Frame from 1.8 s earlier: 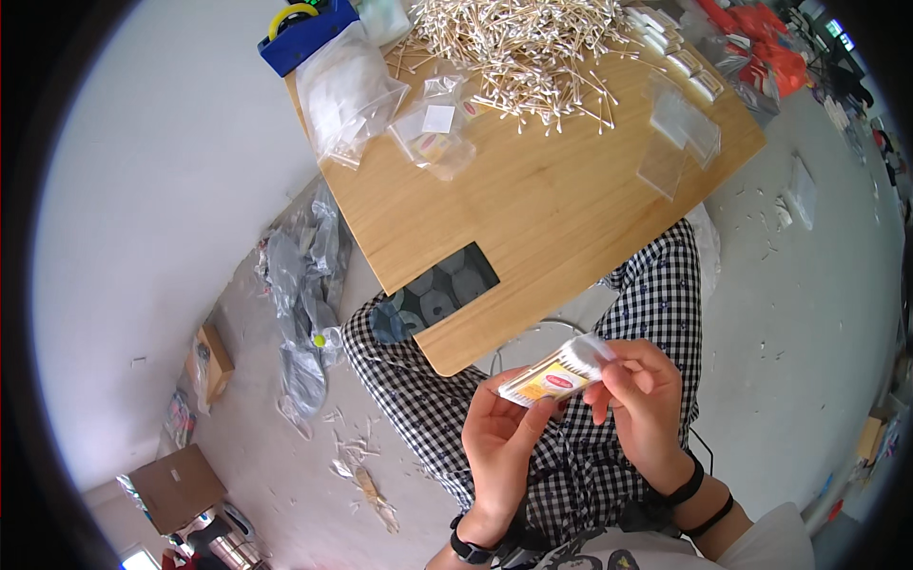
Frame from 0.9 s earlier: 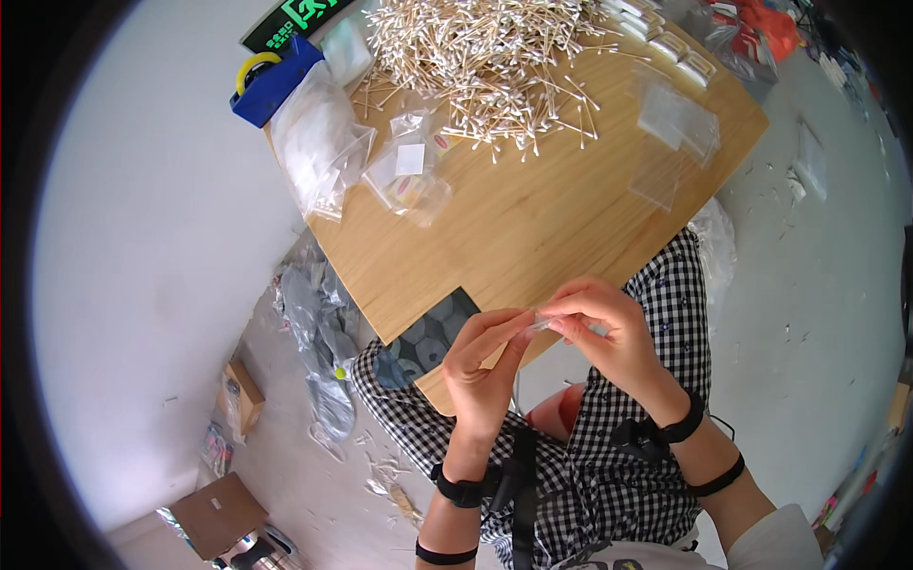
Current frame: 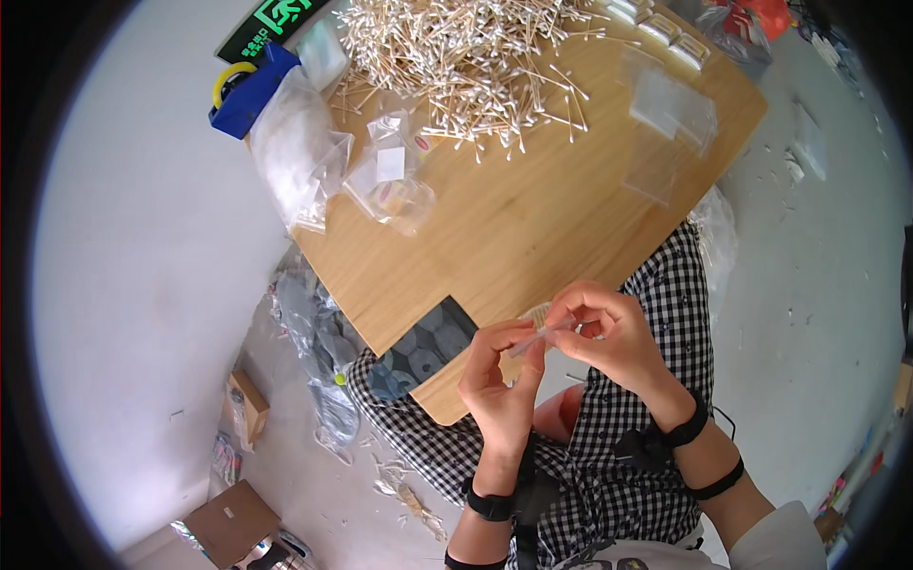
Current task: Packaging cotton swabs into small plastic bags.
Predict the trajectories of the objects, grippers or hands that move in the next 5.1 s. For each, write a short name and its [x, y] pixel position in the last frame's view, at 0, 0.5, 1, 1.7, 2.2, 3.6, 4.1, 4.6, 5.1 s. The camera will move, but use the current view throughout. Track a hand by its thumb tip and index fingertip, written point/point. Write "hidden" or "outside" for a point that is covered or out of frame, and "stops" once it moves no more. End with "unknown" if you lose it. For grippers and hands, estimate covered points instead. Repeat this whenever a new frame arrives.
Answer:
small labeled plastic bag of cotton swabs: [536, 328] [535, 327] [537, 322] [535, 323] [534, 315] [542, 349] [540, 348] [542, 349] [549, 394]
left hand: [538, 345]/[530, 334] [534, 340]/[521, 322] [529, 340]/[525, 323] [522, 346]/[522, 339] [526, 334]/[526, 323] [514, 358]/[520, 340] [519, 358]/[529, 343] [514, 359]/[527, 337] [543, 412]/[528, 388]
right hand: [555, 334]/[553, 325] [549, 336]/[547, 318] [561, 322]/[552, 317] [562, 324]/[559, 323] [550, 320]/[549, 317] [584, 329]/[554, 315] [572, 333]/[552, 317] [568, 338]/[552, 324] [607, 359]/[582, 363]

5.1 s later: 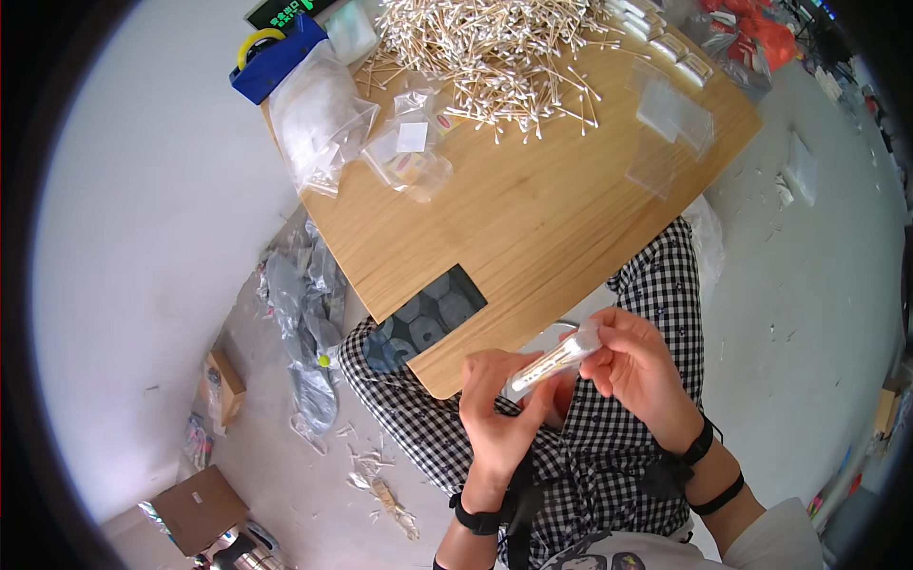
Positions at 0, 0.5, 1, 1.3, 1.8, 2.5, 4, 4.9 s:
small labeled plastic bag of cotton swabs: [553, 362] [571, 447] [569, 479] [572, 483] [570, 477] [566, 452] [568, 469] [564, 493]
left hand: [545, 383]/[533, 356] [559, 468]/[542, 447] [559, 500]/[543, 497] [585, 502]/[559, 487] [586, 496]/[561, 477] [574, 497]/[543, 460] [554, 489]/[538, 470] [566, 501]/[541, 488]
right hand: [611, 327]/[587, 330] [619, 434]/[617, 430] [606, 448]/[608, 442] [582, 447]/[583, 439] [581, 446]/[581, 435] [588, 466]/[586, 419] [568, 493]/[567, 452] [571, 495]/[565, 475]

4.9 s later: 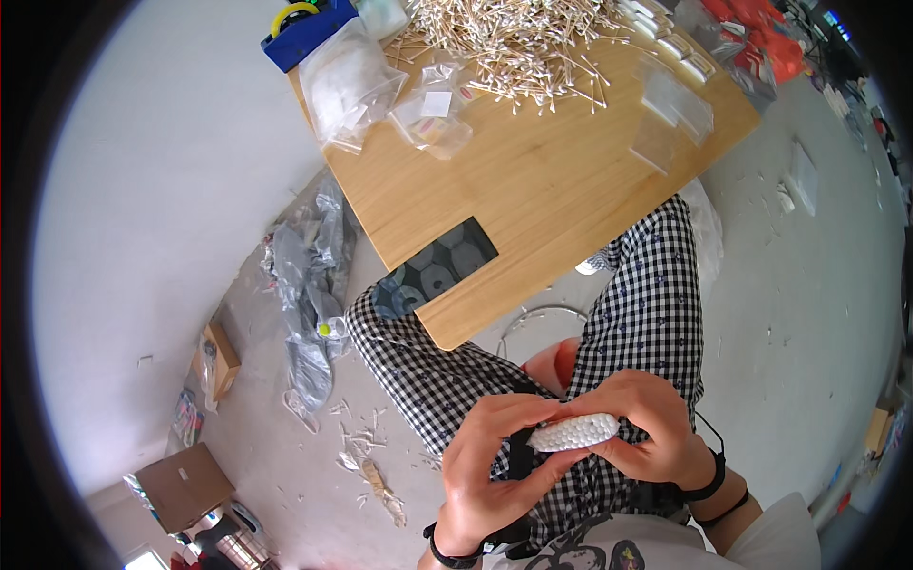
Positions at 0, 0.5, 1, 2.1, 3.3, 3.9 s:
small labeled plastic bag of cotton swabs: [575, 432] [577, 448] [579, 456] [582, 350] [550, 247] [547, 238]
left hand: [577, 442]/[553, 420] [587, 464]/[573, 422] [595, 468]/[586, 430] [600, 364]/[586, 316] [547, 267]/[533, 231] [549, 264]/[553, 245]
right hand: [581, 439]/[576, 410] [579, 443]/[572, 420] [584, 447]/[570, 425] [585, 371]/[577, 336] [579, 243]/[573, 234] [580, 242]/[577, 238]

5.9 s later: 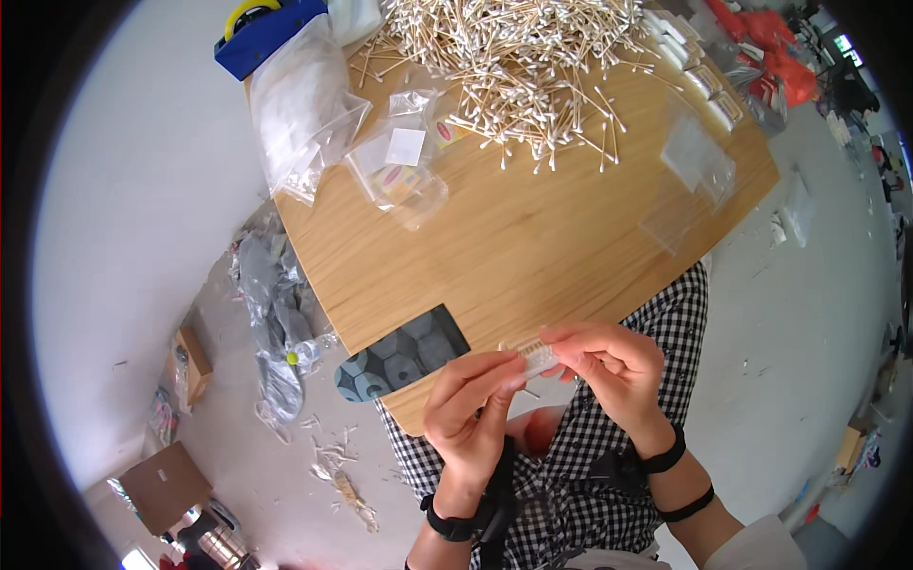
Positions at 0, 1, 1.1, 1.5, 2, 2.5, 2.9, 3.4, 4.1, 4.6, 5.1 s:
small labeled plastic bag of cotton swabs: [534, 358] [539, 505] [538, 508] [559, 533] [555, 529] [555, 527] [554, 532] [555, 547] [556, 550] [562, 545] [545, 497]
left hand: [512, 363]/[513, 351] [535, 526]/[514, 487] [540, 532]/[514, 487] [575, 564]/[534, 521] [573, 552]/[543, 521] [573, 551]/[544, 517] [563, 554]/[541, 524] outside/[554, 554] outside/[553, 565] [540, 569]/[550, 555] [546, 517]/[521, 453]
right hand: [568, 348]/[555, 344] [589, 475]/[587, 476] [591, 474]/[589, 475] [563, 473]/[548, 489] [554, 461]/[542, 478] [562, 462]/[546, 476] [541, 472]/[533, 487] [527, 502]/[523, 513] [520, 499]/[514, 509] [530, 495]/[521, 504] [564, 468]/[565, 457]

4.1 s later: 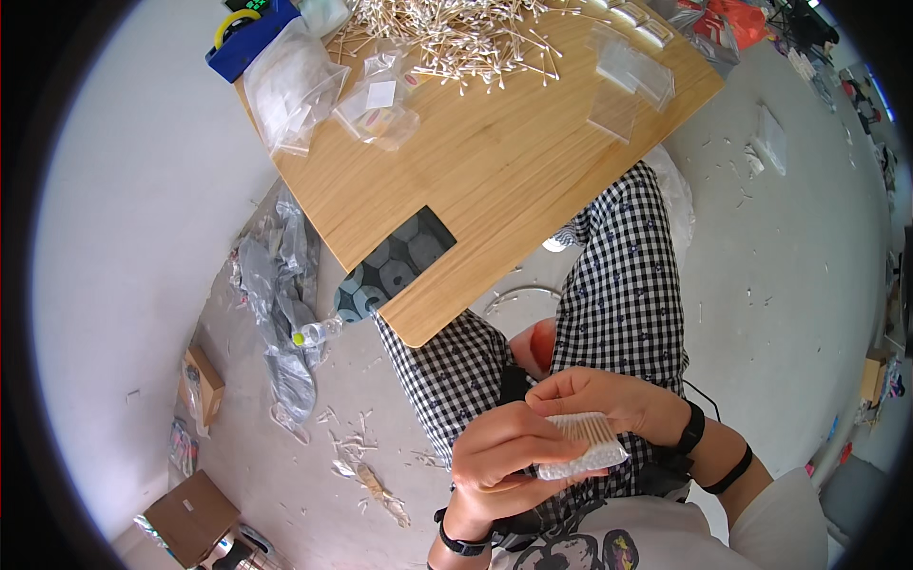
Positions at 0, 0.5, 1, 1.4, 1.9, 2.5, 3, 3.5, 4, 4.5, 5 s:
small labeled plastic bag of cotton swabs: [582, 443] [587, 436] [551, 365] [502, 267] [493, 216] [504, 228] [508, 242] [545, 322] [580, 351] stops
left hand: [585, 477]/[580, 442] [569, 464]/[574, 433] [559, 394]/[515, 319] [511, 287]/[482, 238] [499, 244]/[499, 230] [490, 245]/[488, 231] [506, 274]/[485, 249] [554, 331]/[527, 297] [580, 368]/[561, 324] [579, 369]/[559, 324] [584, 361]/[554, 313]
right hand: [532, 398]/[528, 416] [541, 391]/[535, 408] [561, 323]/[560, 315] [539, 256]/[529, 246] [523, 225]/[522, 219] [529, 225]/[530, 217] [543, 239]/[546, 231] [561, 306]/[558, 287] [570, 334]/[563, 319] stops

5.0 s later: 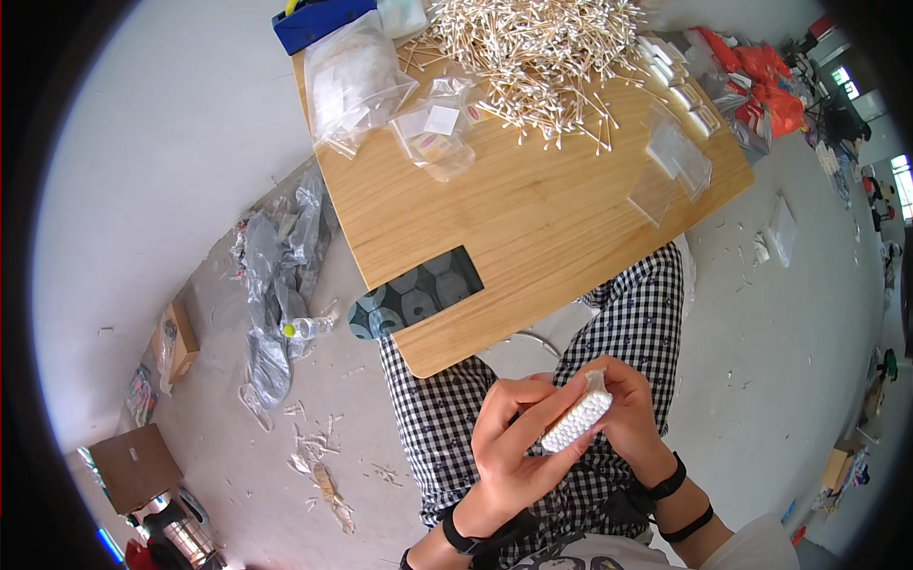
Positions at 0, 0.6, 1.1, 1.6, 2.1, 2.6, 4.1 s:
small labeled plastic bag of cotton swabs: [581, 413] [553, 396] [552, 388] [546, 314] [523, 303] [507, 332] [529, 375]
left hand: [587, 425]/[573, 381] [580, 409]/[549, 365] [542, 395]/[505, 341] [543, 369]/[536, 354] [512, 350]/[519, 347] [521, 368]/[514, 363] [457, 344]/[469, 374]
right hand: [575, 401]/[575, 383] [575, 412]/[583, 395] [589, 410]/[598, 392] [555, 368]/[554, 358] [536, 359]/[526, 347] [541, 364]/[538, 354] [582, 349]/[555, 336]

